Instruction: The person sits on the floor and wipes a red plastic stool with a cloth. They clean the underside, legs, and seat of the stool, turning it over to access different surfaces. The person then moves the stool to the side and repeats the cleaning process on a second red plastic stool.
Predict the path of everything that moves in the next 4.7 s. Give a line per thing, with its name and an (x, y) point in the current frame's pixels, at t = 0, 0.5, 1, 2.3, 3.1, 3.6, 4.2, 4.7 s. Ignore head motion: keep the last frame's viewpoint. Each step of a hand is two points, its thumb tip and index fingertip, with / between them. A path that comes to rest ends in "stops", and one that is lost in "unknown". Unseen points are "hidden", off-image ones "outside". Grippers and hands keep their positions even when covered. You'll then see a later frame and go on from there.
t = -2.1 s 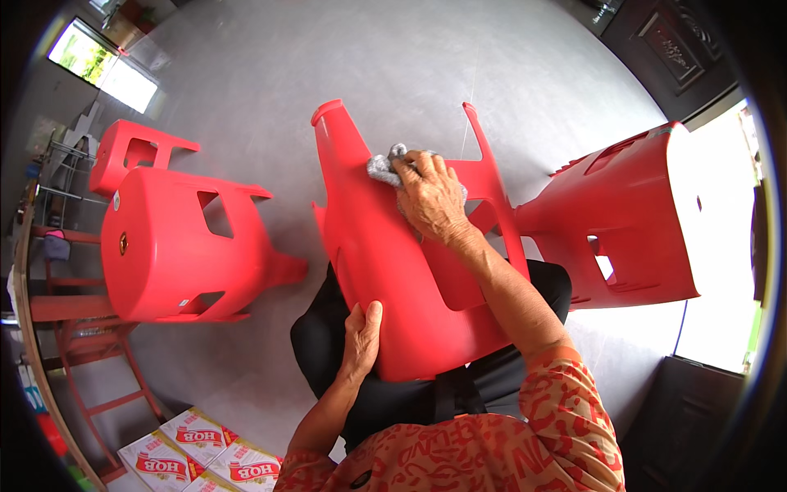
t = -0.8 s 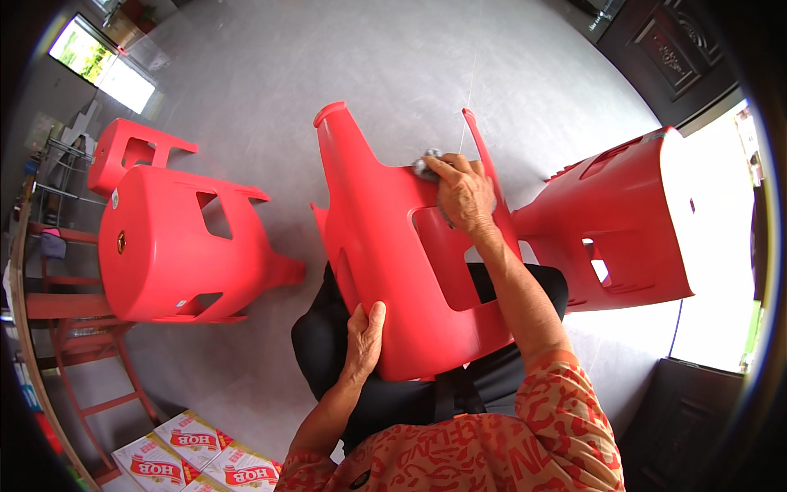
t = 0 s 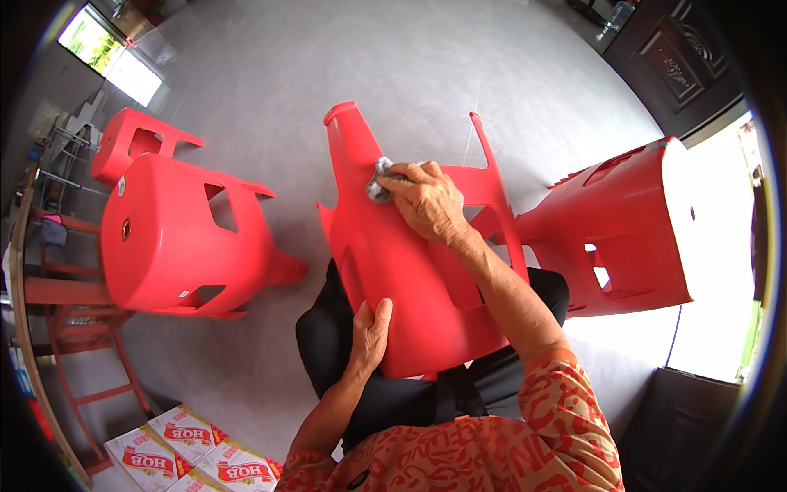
gray cleaning cloth: (386, 181) (404, 240) (379, 180) (393, 255) (381, 228) (419, 338) (397, 225) (434, 337)
left hand: (385, 298)/(387, 312) (392, 297)/(392, 307) (389, 296)/(386, 312) (387, 291)/(390, 302) (384, 292)/(395, 298) (381, 291)/(394, 298) (385, 287)/(383, 310) (381, 290)/(392, 296)
right hand: (401, 193)/(385, 180) (421, 257)/(399, 247) (395, 191)/(377, 181) (413, 267)/(393, 258) (400, 238)/(380, 230) (433, 360)/(415, 353) (412, 239)/(394, 224) (449, 354)/(431, 344)

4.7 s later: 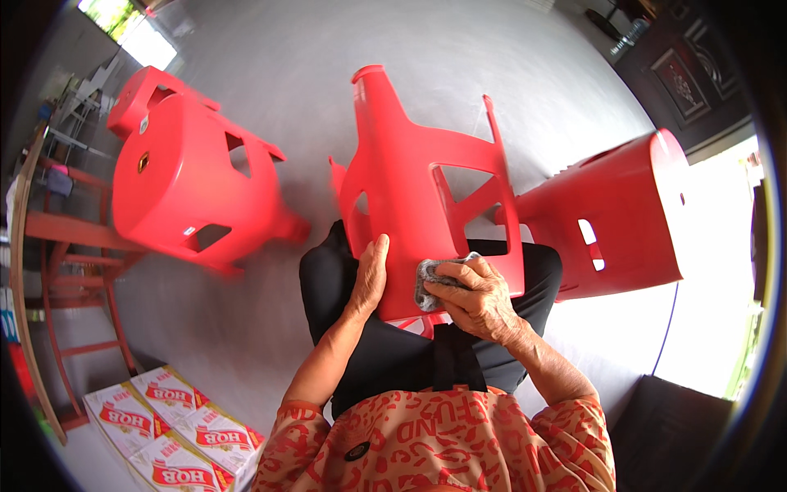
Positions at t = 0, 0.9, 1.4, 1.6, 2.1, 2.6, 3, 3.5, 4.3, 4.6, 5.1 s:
gray cleaning cloth: (435, 280) (425, 233) (398, 154) (397, 137) (413, 224) (407, 144) (430, 153) (425, 267) (423, 163) (441, 235) (412, 233)
left hand: (387, 237)/(396, 248) (449, 293)/(425, 242) (453, 294)/(425, 260) (453, 295)/(426, 259) (452, 295)/(425, 241) (454, 291)/(421, 254) (446, 288)/(422, 246) (386, 245)/(424, 241) (401, 248)/(420, 247) (393, 244)/(418, 244) (376, 241)/(407, 236)
right hand: (448, 300)/(432, 285) (427, 269)/(414, 258) (400, 174)/(390, 165) (394, 158)/(384, 150) (417, 252)/(406, 243) (413, 160)/(404, 149) (434, 172)/(432, 152) (435, 302)/(422, 293) (426, 189)/(425, 165) (448, 269)/(434, 248) (407, 267)/(405, 261)

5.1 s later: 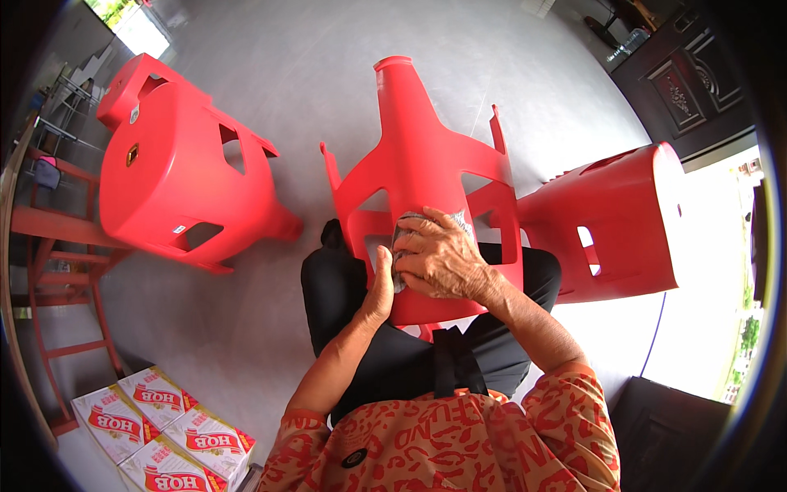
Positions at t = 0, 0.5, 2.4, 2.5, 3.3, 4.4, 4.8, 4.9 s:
gray cleaning cloth: (416, 236) (407, 140) (496, 249) (500, 247) (482, 232) (496, 218) (474, 152) (467, 135)
left hand: (378, 244)/(406, 238) (421, 257)/(419, 254) (385, 249)/(393, 249) (385, 249)/(393, 248) (360, 243)/(375, 236) (355, 240)/(370, 238) (351, 248)/(371, 251) (351, 252)/(372, 252)
right hand: (409, 272)/(407, 265) (413, 161)/(406, 140) (493, 268)/(498, 250) (497, 265)/(501, 248) (486, 257)/(484, 235) (504, 229)/(498, 213) (480, 159)/(473, 147) (475, 146)/(470, 133)

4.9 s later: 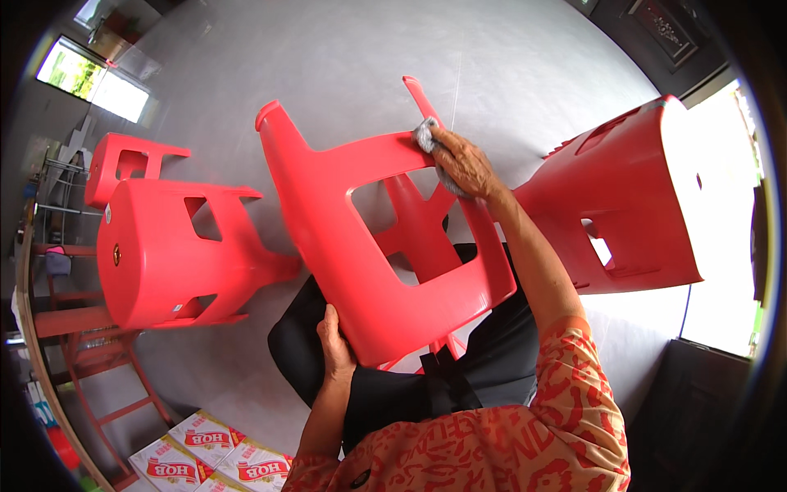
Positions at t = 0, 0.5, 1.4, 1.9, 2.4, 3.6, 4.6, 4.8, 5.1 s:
gray cleaning cloth: (430, 140) (477, 179) (460, 152) (396, 135) (340, 200) (364, 172) (321, 119) (332, 156) (359, 225)
left hand: (325, 303)/(350, 295) (330, 299)/(354, 293) (334, 303)/(362, 302) (346, 303)/(372, 298) (398, 306)/(409, 328) (403, 305)/(411, 327) (413, 310)/(415, 329) (413, 306)/(417, 326) (394, 296)/(419, 303)
right hand: (442, 151)/(433, 137) (475, 188)/(471, 179) (463, 157)/(461, 147) (406, 146)/(394, 127) (343, 217)/(328, 214) (382, 197)/(360, 175) (338, 129)/(321, 118) (348, 167)/(325, 158) (380, 247)/(355, 237)

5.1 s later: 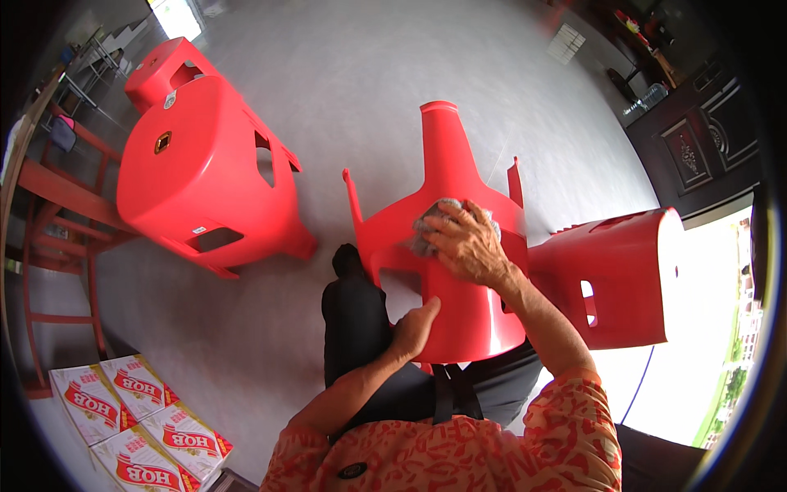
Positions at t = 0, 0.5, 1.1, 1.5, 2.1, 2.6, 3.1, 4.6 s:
red plastic stool: (449, 246) (452, 248) (434, 262) (434, 261) (431, 260) (433, 258) (429, 259) (423, 259)
gray cleaning cloth: (435, 224) (460, 309) (498, 303) (493, 215) (450, 185) (494, 176) (414, 247) (346, 157)
left hand: (430, 297)/(442, 312) (414, 284)/(427, 294) (357, 277)/(377, 272) (363, 272)/(385, 271) (372, 279)/(393, 282) (370, 279)/(394, 278) (373, 276)/(395, 277) (386, 279)/(406, 286)
right hand: (444, 248)/(428, 232) (423, 344)/(422, 321) (487, 314)/(489, 303) (476, 230)/(483, 227) (455, 183)/(458, 179) (479, 192)/(493, 183) (399, 232)/(397, 218) (358, 162)/(346, 152)

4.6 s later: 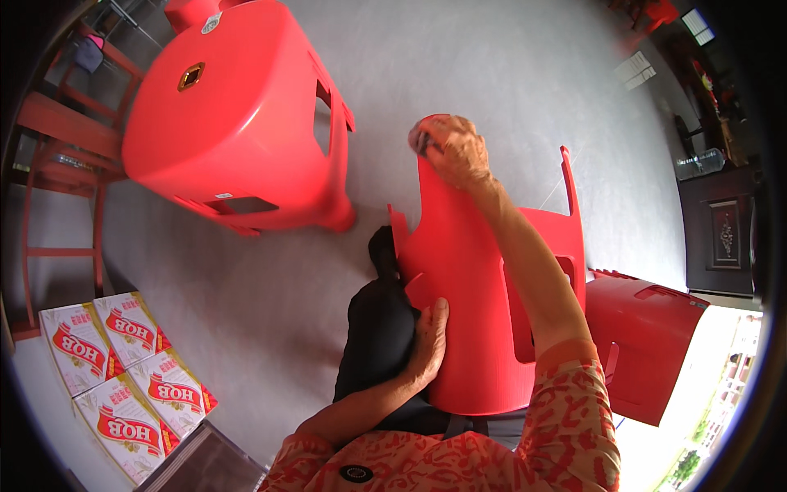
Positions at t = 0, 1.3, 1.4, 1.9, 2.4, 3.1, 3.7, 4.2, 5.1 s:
red plastic stool: (482, 283) (489, 287) (493, 285) (491, 280) (507, 271) (507, 276) stops
gray cleaning cloth: (422, 138) (544, 192) (513, 196) (462, 370) (476, 230) (487, 356) (514, 235) (504, 340) (513, 345)
left hand: (438, 298)/(453, 304) (444, 318)/(445, 311) (444, 313)/(444, 307) (434, 297)/(449, 300) (465, 308)/(487, 307) (452, 300)/(469, 293) (461, 303)/(453, 311) (444, 291)/(449, 290) (436, 283)/(443, 278)
right hand: (434, 147)/(424, 131) (546, 210)/(550, 191) (522, 218)/(523, 193) (480, 366)/(471, 363) (491, 235)/(483, 223) (496, 371)/(499, 356) (516, 262)/(525, 233) (506, 363)/(519, 341) (504, 365)/(522, 347)

